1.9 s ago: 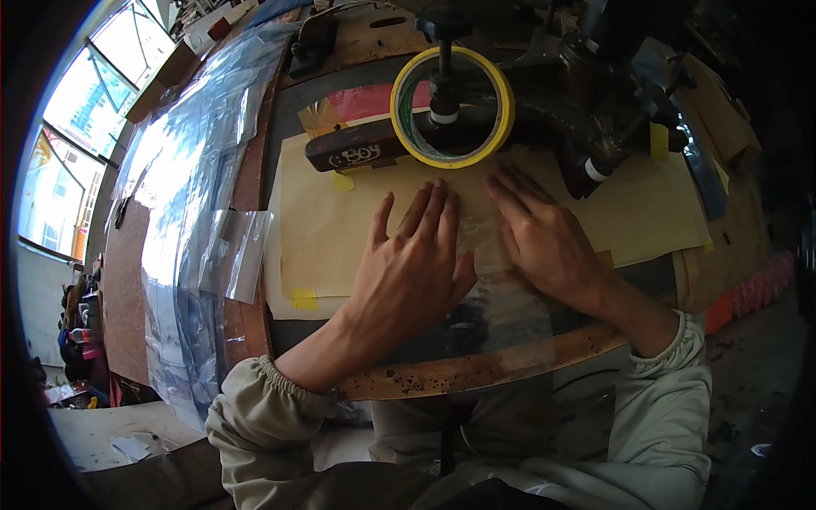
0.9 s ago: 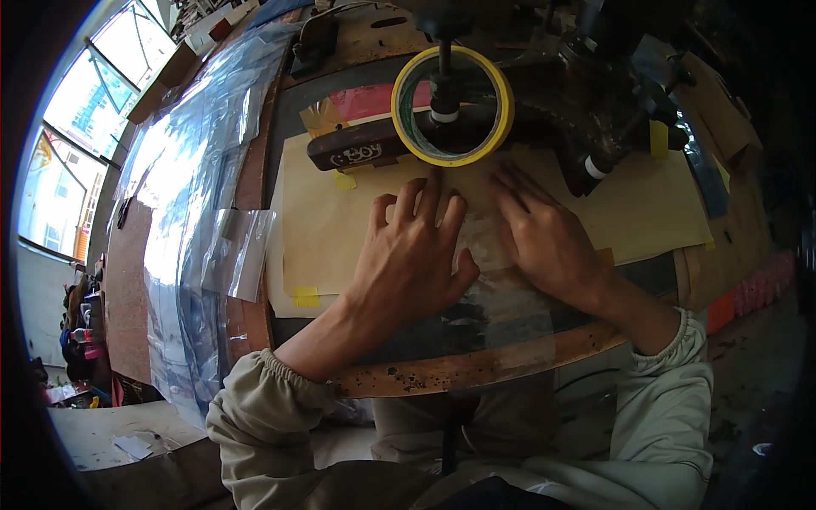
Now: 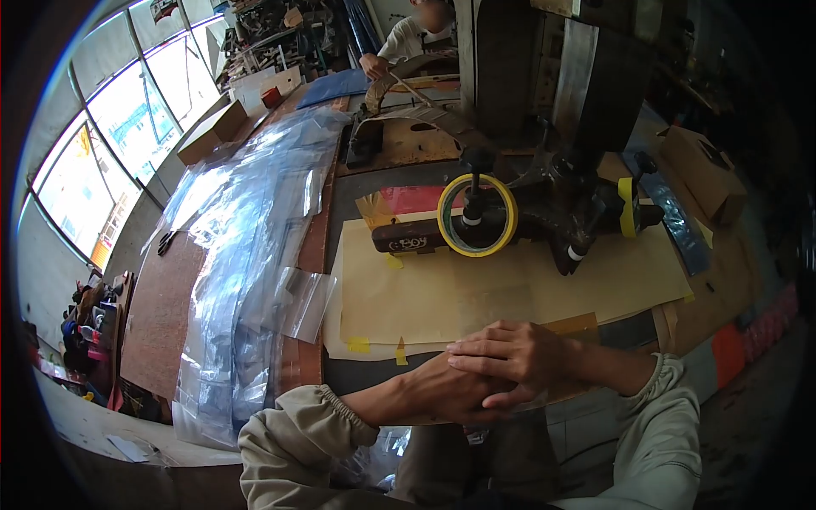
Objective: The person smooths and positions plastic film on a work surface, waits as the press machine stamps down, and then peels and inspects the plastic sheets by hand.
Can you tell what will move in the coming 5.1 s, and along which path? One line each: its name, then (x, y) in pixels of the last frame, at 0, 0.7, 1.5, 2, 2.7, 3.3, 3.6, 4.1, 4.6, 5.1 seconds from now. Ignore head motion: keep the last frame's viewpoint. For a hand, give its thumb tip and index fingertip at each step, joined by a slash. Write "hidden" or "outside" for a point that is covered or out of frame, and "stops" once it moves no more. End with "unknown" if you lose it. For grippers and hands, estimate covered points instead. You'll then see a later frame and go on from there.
long clear plastic sleeve: (495, 306) (495, 306) (495, 306) (495, 306) (495, 306) (495, 306) (495, 306) (514, 392) (511, 370) (525, 377)
left hand: (503, 412)/(507, 382) (504, 411)/(503, 384) (504, 412)/(511, 385) (507, 412)/(510, 386) (506, 413)/(511, 390) (505, 412)/(510, 385) (502, 414)/(505, 386) (502, 419)/(513, 359) (480, 358)/(512, 332) (499, 388)/(512, 355)
right hand: (482, 402)/(455, 360) (480, 399)/(456, 357) (480, 400)/(457, 356) (480, 400)/(456, 355) (480, 399)/(457, 354) (480, 398)/(457, 355) (480, 399)/(457, 356) (491, 384)/(471, 341) (544, 332)/(506, 318) (558, 335)/(542, 343)

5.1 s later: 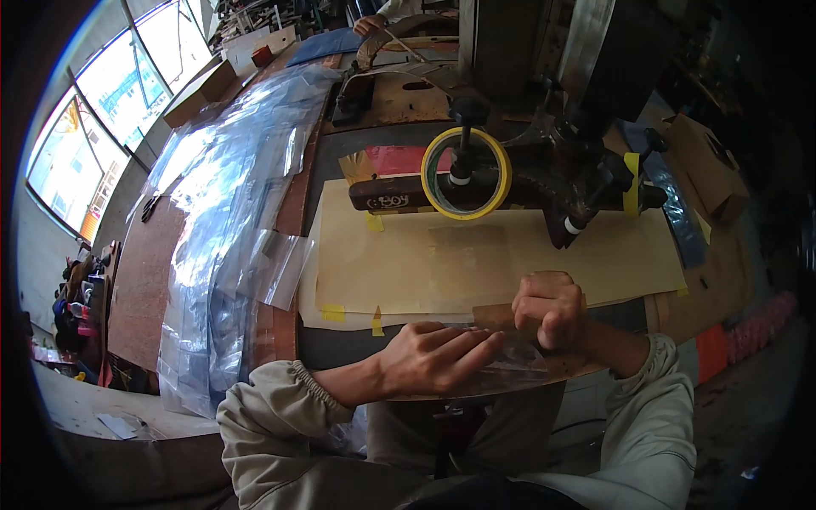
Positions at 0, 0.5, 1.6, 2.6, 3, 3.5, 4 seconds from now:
long clear plastic sleeve: (507, 358) (479, 326) (429, 297) (506, 342) (515, 342) (325, 507) (187, 194)
left hand: (480, 367)/(495, 334) (441, 310)/(459, 272) (163, 134)/(149, 137) (461, 338)/(455, 310) (268, 357)/(270, 331) (170, 502)/(168, 489) (149, 271)/(150, 256)
right hand: (547, 320)/(528, 324) (553, 310)/(523, 322) (562, 343)/(567, 342) (598, 350)/(596, 341) (735, 280)/(733, 284) (747, 235)/(742, 235) (169, 30)/outside

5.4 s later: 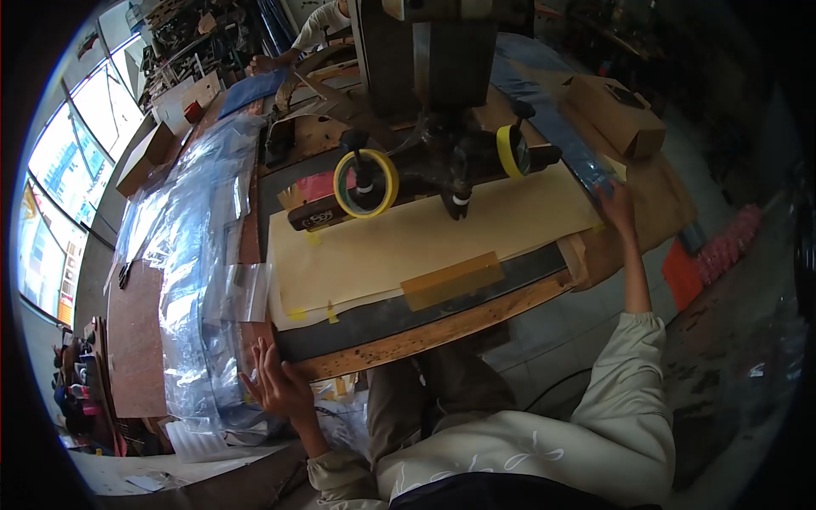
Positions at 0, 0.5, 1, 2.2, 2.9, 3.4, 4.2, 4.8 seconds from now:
long clear plastic sleeve: hidden hidden hidden (548, 120) (550, 115) (538, 111) (532, 100) (536, 95)
left hand: (281, 360)/(269, 344) (279, 371)/(277, 358) (280, 371)/(278, 358) (282, 371)/(283, 362) stops
right hand: (592, 187)/(606, 179) (583, 182)/(608, 171) (596, 186)/(617, 177) (529, 102)/(547, 89) (538, 97)/(555, 91) (523, 101)/(543, 97) (538, 86)/(539, 90) (549, 81)/(551, 86)

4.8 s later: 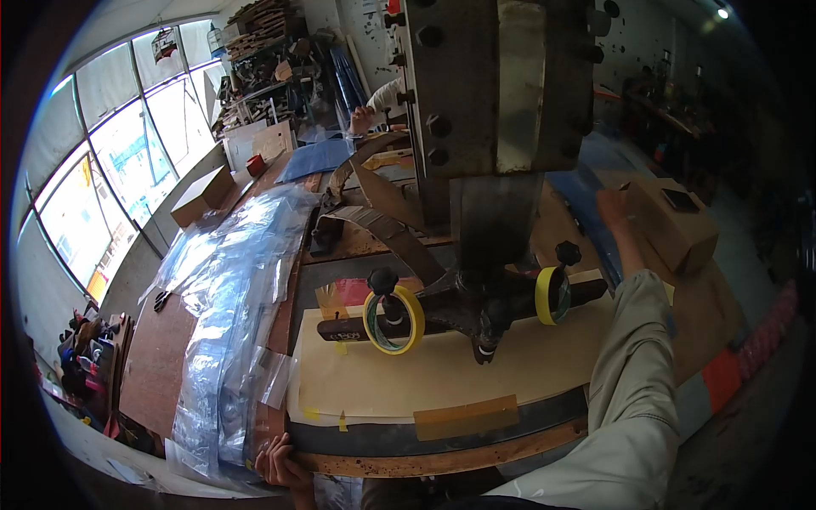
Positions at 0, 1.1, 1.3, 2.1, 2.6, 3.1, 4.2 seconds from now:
long clear plastic sleeve: (590, 208) (746, 295) (745, 378) outside outside outside outside
left hand: (284, 457)/(287, 449) (286, 451)/(287, 441) (343, 457)/(339, 442) (425, 506)/(428, 485) outside/(461, 498) outside outside/(419, 507)

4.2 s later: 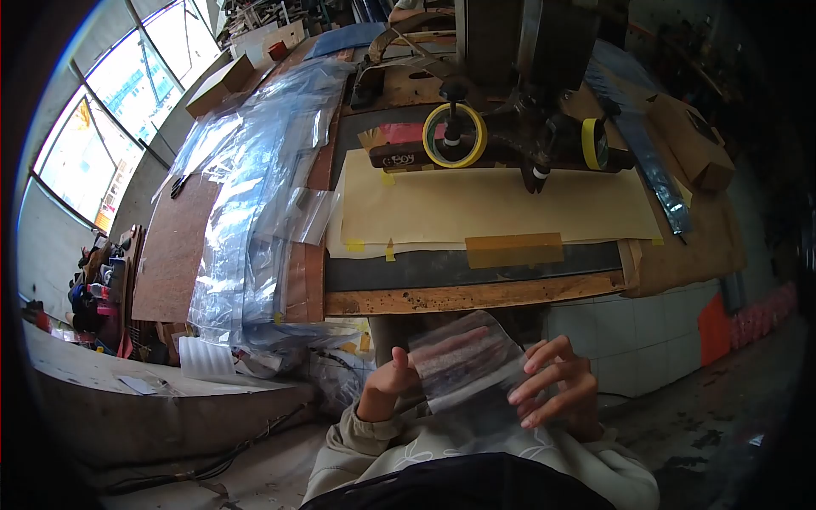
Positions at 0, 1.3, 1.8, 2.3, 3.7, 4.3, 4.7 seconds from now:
long clear plastic sleeve: (472, 376) (473, 280) (471, 311) (472, 297) (474, 268) stops
left hand: (396, 349)/(479, 339) (448, 359)/(506, 329) (446, 320)/(421, 271) (453, 316)/(461, 288) (448, 232)/(446, 193) (449, 239)/(451, 205) (450, 232)/(446, 202)
right hand: (516, 424)/(525, 431) (513, 391)/(504, 329) (501, 386)/(504, 347) (473, 381)/(466, 366) (478, 217)/(480, 194) (475, 216)/(478, 202) (472, 221)/(473, 197)

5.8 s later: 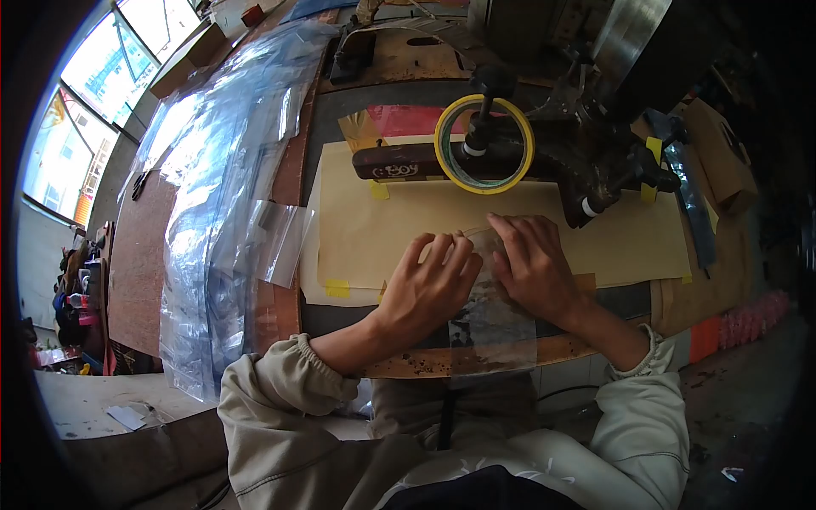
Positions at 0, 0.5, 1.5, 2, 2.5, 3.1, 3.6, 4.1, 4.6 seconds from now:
left hand: (462, 272)/(461, 255) (469, 273)/(469, 249) (467, 272)/(475, 245) (462, 272)/(463, 258) (462, 271)/(463, 260) (469, 273)/(492, 236) (470, 278)/(494, 244) (462, 296)/(471, 286) (478, 290)/(468, 281)
right hand: (500, 254)/(495, 226) (494, 261)/(496, 234) (496, 259)/(505, 239) (498, 254)/(507, 229) (501, 257)/(508, 237) (505, 249)/(506, 226) (505, 260)/(506, 248) (507, 280)/(509, 257) (507, 283)/(507, 263)

